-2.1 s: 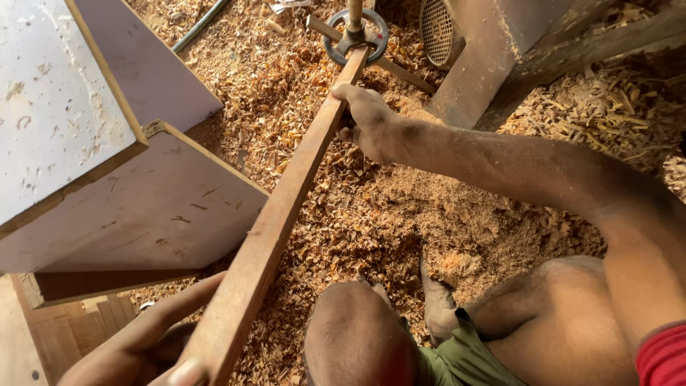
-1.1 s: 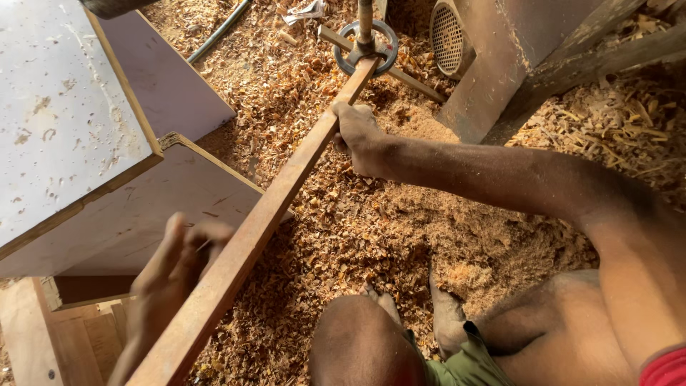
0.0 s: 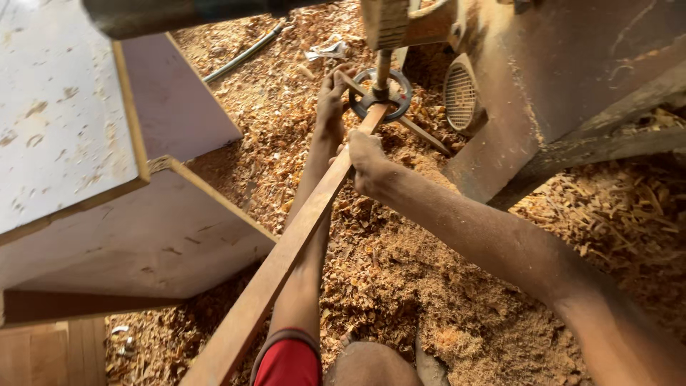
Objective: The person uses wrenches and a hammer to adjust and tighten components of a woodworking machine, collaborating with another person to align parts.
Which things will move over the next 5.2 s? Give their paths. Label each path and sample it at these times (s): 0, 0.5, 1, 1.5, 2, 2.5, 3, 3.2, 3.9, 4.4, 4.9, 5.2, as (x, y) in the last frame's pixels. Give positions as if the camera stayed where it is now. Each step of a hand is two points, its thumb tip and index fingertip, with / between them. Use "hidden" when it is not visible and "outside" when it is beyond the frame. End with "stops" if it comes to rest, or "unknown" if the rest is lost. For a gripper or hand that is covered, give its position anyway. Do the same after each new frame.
long wooden plank: (300, 231) (301, 230) (298, 269) (306, 265) (280, 249) (337, 253) (350, 233) (353, 227) (373, 214) (363, 216) (365, 205) (365, 205)
dark metal handwheel: (381, 94) (375, 98) (375, 98) (364, 97) (368, 94) (372, 92) (379, 97) (379, 94) (381, 94) (379, 90) (376, 85) (377, 80)
left hand: (338, 72)/(347, 68) (235, 373)/(283, 303) outside/(304, 355) outside/(325, 358) (332, 377)/(338, 348) outside/(323, 371) (342, 354)/(346, 339) (368, 328)/(361, 316) (388, 329)/(392, 311) (365, 335)/(369, 298) (351, 93)/(360, 104) (354, 88)/(360, 93)
right hand: (351, 138)/(346, 141) (347, 137)/(348, 144) (356, 139)/(352, 147) (391, 98)/(377, 112) (392, 96)/(380, 112) (397, 94)/(389, 111) (402, 98)/(387, 110) (402, 94)/(388, 106) (406, 94)/(388, 102) (403, 93)/(388, 104) (401, 64)/(397, 76) (405, 63)/(398, 75)

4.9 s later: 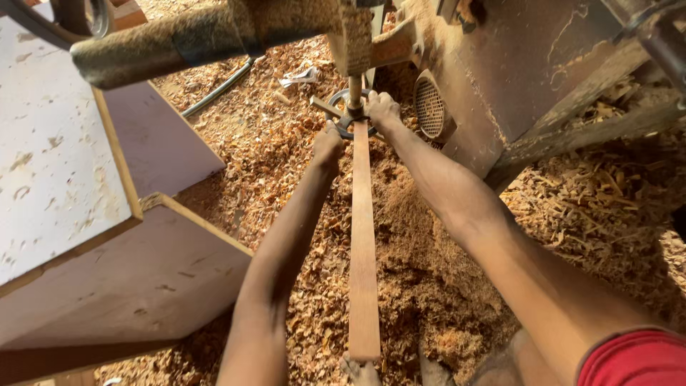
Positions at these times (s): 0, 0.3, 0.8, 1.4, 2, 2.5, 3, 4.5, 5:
dark metal handwheel: (354, 113) (354, 108) (355, 117) (348, 114) (344, 81) hidden hidden hidden hidden
left hand: (331, 123)/(341, 132) (334, 118)/(340, 122) (332, 126)/(337, 131) (322, 119)/(327, 126) (315, 123)/(320, 130) (182, 81)/(203, 95) unknown
right hand: (375, 91)/(373, 102) (379, 90)/(374, 101) (382, 101)/(377, 112) (376, 100)/(374, 107) (362, 88)/(358, 111) (358, 41)/(364, 79) unknown

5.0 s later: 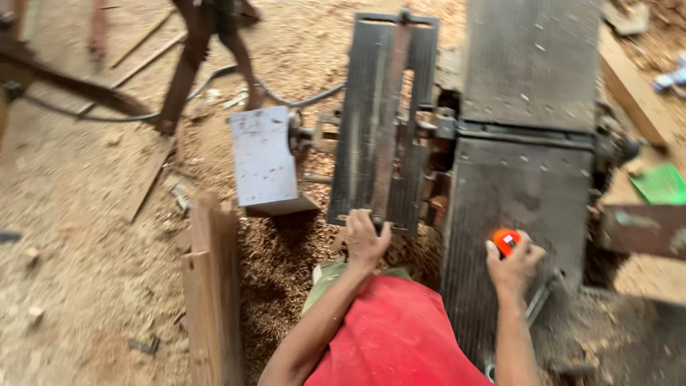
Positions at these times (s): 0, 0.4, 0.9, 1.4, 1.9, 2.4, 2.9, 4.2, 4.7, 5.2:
orange tape measure: (507, 241) (510, 238) (520, 253) stops
silver ring wrench: (538, 302) (538, 302) (538, 302) (538, 302) (537, 282) (429, 105) (422, 94) hidden (553, 300) (553, 300)
thin wooden strip: hidden hidden hidden hidden hidden hidden hidden (269, 8) (385, 105) (419, 151)
left hand: (385, 223)/(368, 215) (391, 222)/(371, 213) (392, 226)/(371, 213) (390, 226)/(370, 213) (387, 231)/(364, 216) (381, 233)/(366, 222) (388, 233)/(370, 225) (270, 35)/(233, 26) (392, 131)/(395, 138) (410, 192)/(397, 176)
right hand: (489, 245)/(522, 231) (494, 241)/(527, 229) (507, 258)/(553, 252) (516, 296)/(548, 304) (520, 304)/(520, 301) (432, 115)/(434, 105) (421, 101)/(423, 97) unknown

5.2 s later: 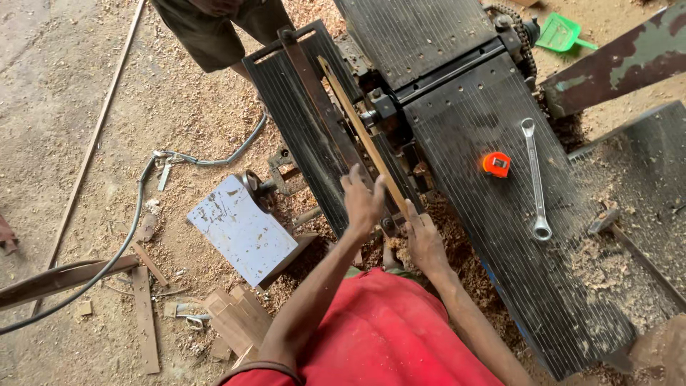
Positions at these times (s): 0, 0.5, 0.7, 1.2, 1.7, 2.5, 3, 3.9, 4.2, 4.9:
thin wooden strip: (364, 139) (360, 139) (362, 142) (365, 149) (360, 141) (360, 144) (368, 155) (373, 162) (374, 167) (377, 167)
left hand: (381, 176)/(360, 170) (379, 163)/(362, 157) (377, 162)/(361, 157) (377, 162)/(359, 161) (363, 153)/(339, 143) (359, 158)/(341, 147) (355, 201)/(351, 201) (384, 226)/(386, 229) stops
right hand: (408, 223)/(409, 198) (406, 231)/(409, 205) (404, 229)/(409, 202) (405, 226)/(404, 210) (396, 206)/(398, 194) (396, 210)/(398, 196) (405, 211)/(400, 197) (406, 216)/(401, 199) (406, 216)/(400, 199) (409, 229)/(405, 213)

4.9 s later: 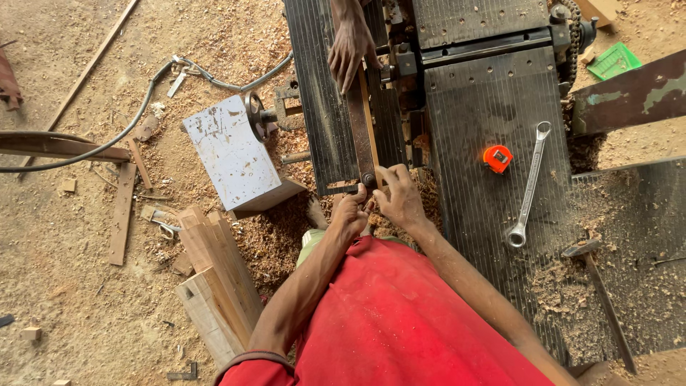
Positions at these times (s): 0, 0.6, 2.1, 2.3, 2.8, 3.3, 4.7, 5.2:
silver ring wrench: (531, 183) (531, 183) (531, 183) (540, 168) (505, 163) (451, 172) (439, 163) (426, 206)
left hand: (361, 185)/(363, 188) (362, 185)/(364, 187) (366, 188)/(363, 184) (365, 188)/(361, 184) (364, 187)/(368, 187) (368, 189)/(369, 190) (368, 184)/(369, 187) (335, 166)/(362, 181)
right hand: (378, 192)/(379, 175) (377, 188)/(378, 179) (382, 179)/(399, 171) (524, 167)/(540, 169) (505, 164)/(500, 171) (423, 175)/(435, 180) (417, 170)/(416, 175) (395, 194)/(411, 204)

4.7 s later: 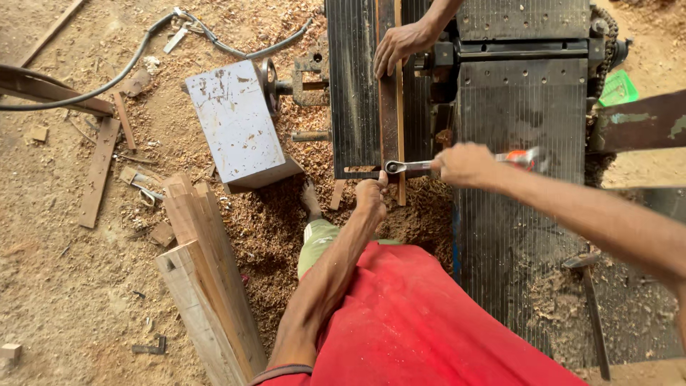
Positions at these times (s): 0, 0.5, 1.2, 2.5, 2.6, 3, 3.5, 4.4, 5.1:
silver ring wrench: (461, 163) (441, 199) (367, 224) (450, 132) (452, 137) (453, 177) (420, 210) outside outside
dark hex bolt: (392, 167) (386, 173) (385, 174) (385, 163) (386, 161) (387, 166) (388, 169) (379, 183) (379, 183)
left hand: (383, 174)/(384, 178) (357, 150)/(377, 171) (379, 148)/(390, 175) (362, 138)/(378, 161) (363, 138)/(379, 162) (366, 140)/(381, 165) (368, 144)/(381, 167) outside/(316, 3) outside
right hand: (440, 167)/(437, 172) (419, 186)/(430, 199) (374, 205)/(370, 220) (417, 149)/(425, 148) (419, 153)/(428, 153) (421, 172)/(434, 178) (411, 199)/(419, 212) outside outside

